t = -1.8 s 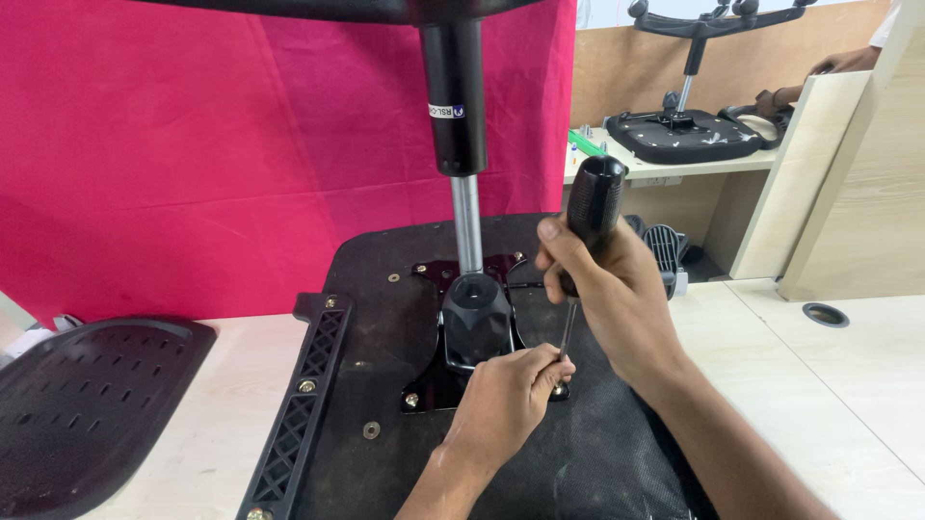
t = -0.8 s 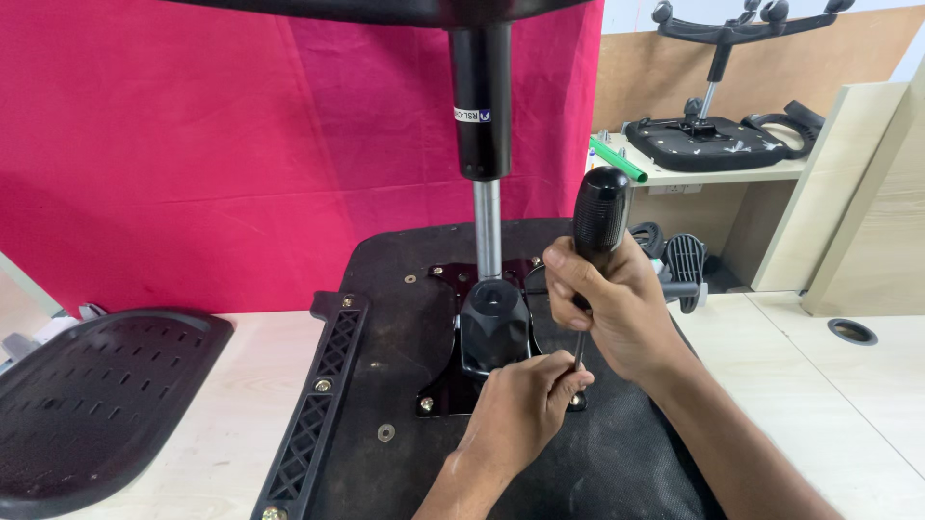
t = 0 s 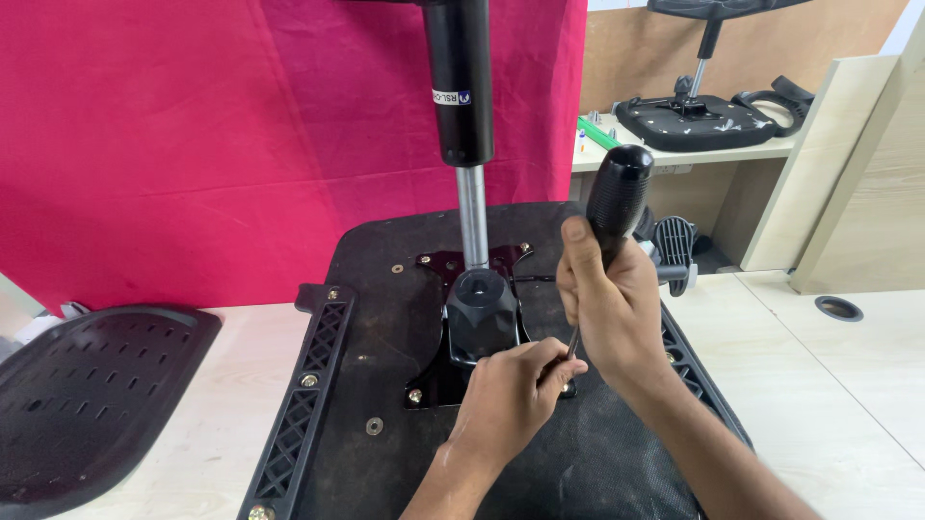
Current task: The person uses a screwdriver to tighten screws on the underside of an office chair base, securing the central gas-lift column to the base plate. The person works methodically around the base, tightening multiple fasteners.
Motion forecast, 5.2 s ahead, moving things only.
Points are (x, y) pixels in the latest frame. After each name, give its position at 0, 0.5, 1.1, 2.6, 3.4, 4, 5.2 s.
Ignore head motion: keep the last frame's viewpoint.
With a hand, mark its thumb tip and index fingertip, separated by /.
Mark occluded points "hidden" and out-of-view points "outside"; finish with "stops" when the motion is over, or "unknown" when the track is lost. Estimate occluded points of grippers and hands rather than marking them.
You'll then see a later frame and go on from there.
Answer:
black-handled screwdriver: (607, 234) (579, 220) (575, 225) (592, 221) stops
right hand: (576, 227)/(578, 277) (584, 230)/(548, 240) (605, 233)/(547, 246) (617, 241)/(563, 233) (597, 250)/(562, 247) (608, 248)/(562, 239) (590, 256)/(577, 246)

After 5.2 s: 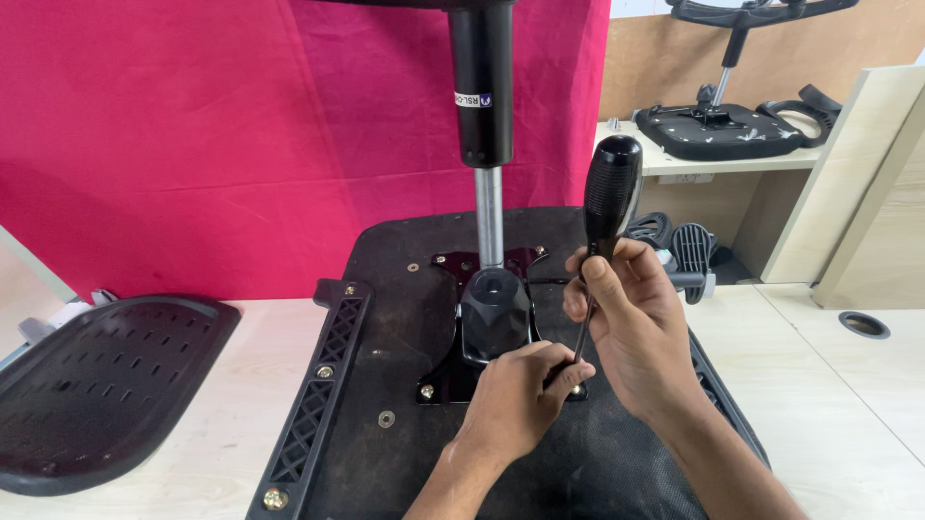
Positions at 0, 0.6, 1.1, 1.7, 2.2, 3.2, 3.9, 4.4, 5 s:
right hand: (603, 259)/(591, 249) (603, 263)/(579, 254) (613, 261)/(582, 259) (630, 253)/(583, 246) (626, 255)/(582, 245) (623, 253)/(575, 250) (618, 244)/(591, 245) (617, 243)/(589, 245) (611, 242)/(569, 246)

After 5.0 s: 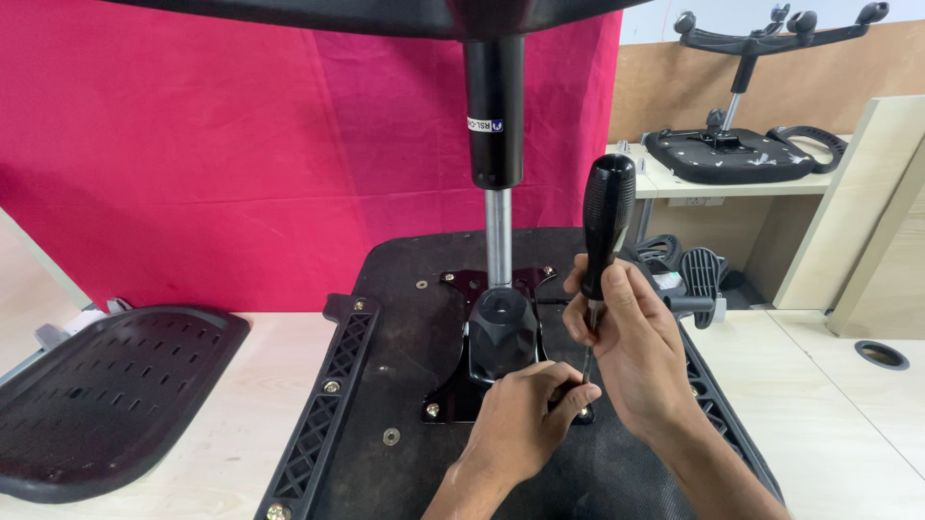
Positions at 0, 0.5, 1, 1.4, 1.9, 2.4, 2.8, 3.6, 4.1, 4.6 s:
black-handled screwdriver: (603, 244) (613, 243) (617, 243) (613, 242) (601, 248) (586, 254) (647, 218) (676, 178) (715, 146) (706, 205)
left hand: (599, 393)/(579, 402) (596, 388)/(580, 397) (594, 390)/(577, 399) (597, 392)/(577, 402) (598, 389)/(586, 394) (608, 388)/(595, 394) (639, 370)/(631, 361) (656, 283)/(639, 291) (678, 289)/(668, 297) (672, 330)/(663, 318)
right hand: (621, 268)/(578, 270) (633, 267)/(583, 267) (640, 270)/(589, 271) (630, 273)/(587, 270) (618, 278)/(580, 269) (612, 287)/(575, 280) (645, 280)/(628, 241) (661, 215)/(668, 189) (702, 195)/(697, 165) (701, 243)/(682, 215)

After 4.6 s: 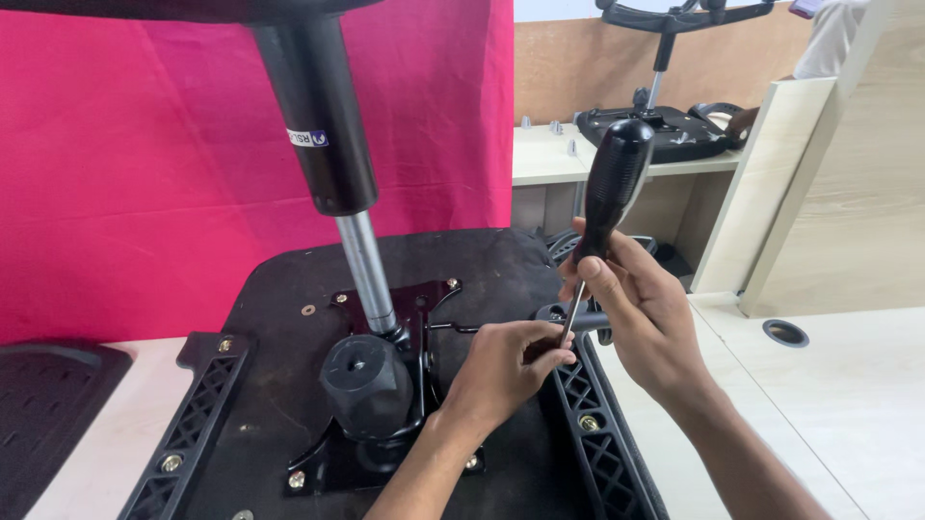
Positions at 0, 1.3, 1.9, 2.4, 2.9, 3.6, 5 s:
black-handled screwdriver: (604, 214) (614, 216) (610, 215) (642, 216) (620, 214) (600, 209) (618, 202)
left hand: (575, 359)/(567, 343) (594, 371)/(577, 355) stops
right hand: (593, 266)/(578, 227) (632, 262)/(604, 243) (607, 266)/(604, 241) (621, 257)/(633, 234) (612, 256)/(618, 248) (621, 247)/(588, 237) (627, 241)/(592, 221)

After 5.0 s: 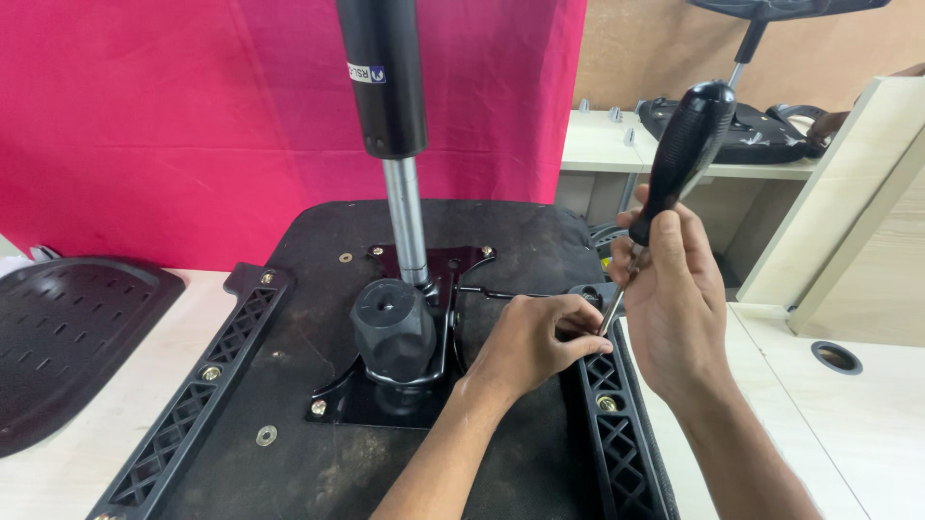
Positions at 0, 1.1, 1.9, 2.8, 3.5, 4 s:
black-handled screwdriver: (669, 182) (659, 179) (663, 182) (646, 187) (659, 179) (667, 179)
right hand: (671, 221)/(639, 198) (656, 223)/(644, 207) (664, 227)/(655, 210) (660, 222)/(629, 216) (666, 221)/(634, 218) (677, 218)/(634, 208)

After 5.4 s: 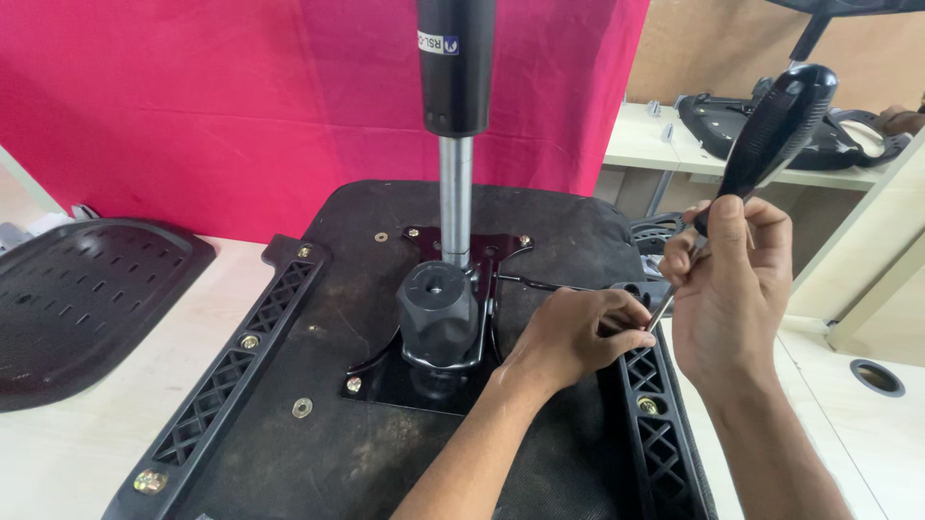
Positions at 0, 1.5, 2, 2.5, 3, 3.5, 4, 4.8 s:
black-handled screwdriver: (746, 173) (725, 173) (735, 174) (735, 177) (728, 176) (714, 171) (736, 169) (714, 175)
right hand: (743, 207)/(734, 208) (726, 218)/(693, 213) (742, 220)/(691, 218) (740, 224)/(690, 207) (739, 219)/(692, 208) (730, 207)/(692, 202) (719, 216)/(716, 198) (732, 221)/(679, 208)

